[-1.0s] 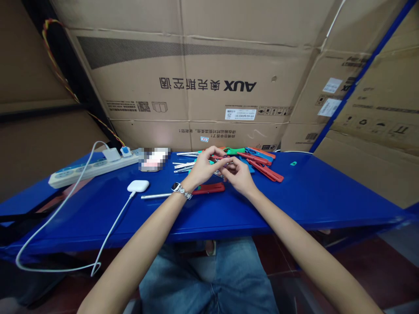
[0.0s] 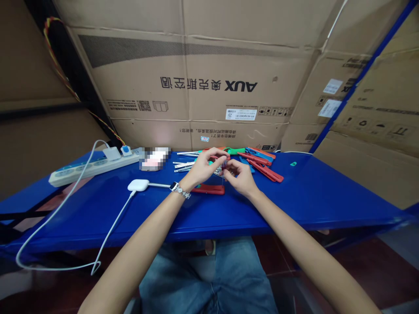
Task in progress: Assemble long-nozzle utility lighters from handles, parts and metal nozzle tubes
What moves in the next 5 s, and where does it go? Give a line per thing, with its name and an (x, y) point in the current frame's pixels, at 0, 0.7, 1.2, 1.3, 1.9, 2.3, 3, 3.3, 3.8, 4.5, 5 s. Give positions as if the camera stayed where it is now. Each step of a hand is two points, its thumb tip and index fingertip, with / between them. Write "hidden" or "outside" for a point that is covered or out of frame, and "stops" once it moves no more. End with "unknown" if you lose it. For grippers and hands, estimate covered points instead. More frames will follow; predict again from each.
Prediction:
red long-nozzle utility lighter: (202, 189) (202, 189) (202, 191) (202, 192) (219, 183) stops
small purple-handled screwdriver: (224, 168) (224, 169) (230, 164) (232, 163) (241, 186) (230, 163) (226, 165) stops
left hand: (228, 158)/(228, 158) (230, 159)/(225, 159) (220, 180)/(219, 178) (222, 186)/(219, 183) (224, 188)/(224, 183) (221, 191)/(221, 184) stops
right hand: (219, 171)/(223, 172) (219, 169)/(222, 166) (224, 164)/(224, 164) (226, 163)/(226, 163) (236, 178)/(245, 185) (224, 167)/(231, 170) (222, 165)/(227, 167) (221, 165)/(227, 166) (222, 164)/(227, 166) (222, 165)/(222, 165) (222, 165)/(220, 165)

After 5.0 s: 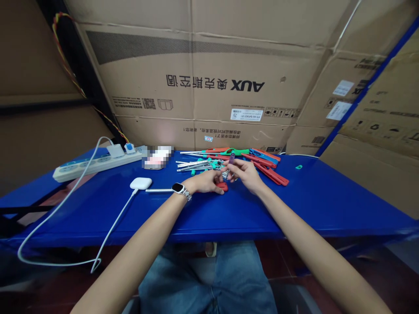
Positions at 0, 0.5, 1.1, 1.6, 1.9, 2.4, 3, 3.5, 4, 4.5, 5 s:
red long-nozzle utility lighter: (220, 185) (220, 184) (220, 185) (220, 185) (219, 185) (220, 183) (208, 189) (206, 188) (222, 173) (235, 181) (234, 185)
small purple-handled screwdriver: (230, 164) (231, 164) (231, 164) (236, 165) (243, 157) (250, 191) (254, 201) stops
left hand: (225, 194)/(222, 185) (225, 193)/(221, 185) (225, 194)/(221, 184) (225, 194)/(221, 185) (226, 194)/(221, 185) (227, 190)/(227, 185) (230, 182)/(227, 177) (214, 167)/(220, 164) (225, 172)/(223, 177) (223, 160)/(220, 161) (223, 166)/(222, 166)
right hand: (227, 165)/(224, 165) (224, 166)/(224, 168) (222, 166)/(230, 166) (222, 167)/(232, 167) (231, 159)/(229, 163) (238, 181)/(243, 187) (235, 177)/(239, 176) (222, 190)/(223, 182) (227, 176)/(228, 174) (233, 143)/(230, 156) (222, 153)/(223, 167)

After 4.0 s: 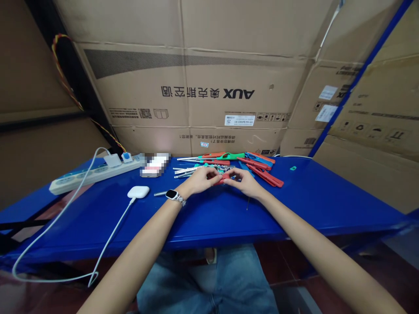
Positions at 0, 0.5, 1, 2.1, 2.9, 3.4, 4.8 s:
red long-nozzle utility lighter: (219, 178) (231, 186) (231, 190) (230, 192) (230, 192) (230, 192) (211, 189)
left hand: (222, 177)/(220, 182) (219, 165)/(216, 166) (219, 171)/(218, 171) (218, 173)/(216, 173) (220, 172)/(217, 173) (218, 172)/(216, 172) (226, 184)/(227, 174)
right hand: (223, 181)/(224, 178) (228, 149)/(225, 161) (218, 159)/(219, 172) (219, 160)/(219, 172) (218, 162)/(220, 174) (219, 161)/(219, 173) (232, 169)/(235, 176)

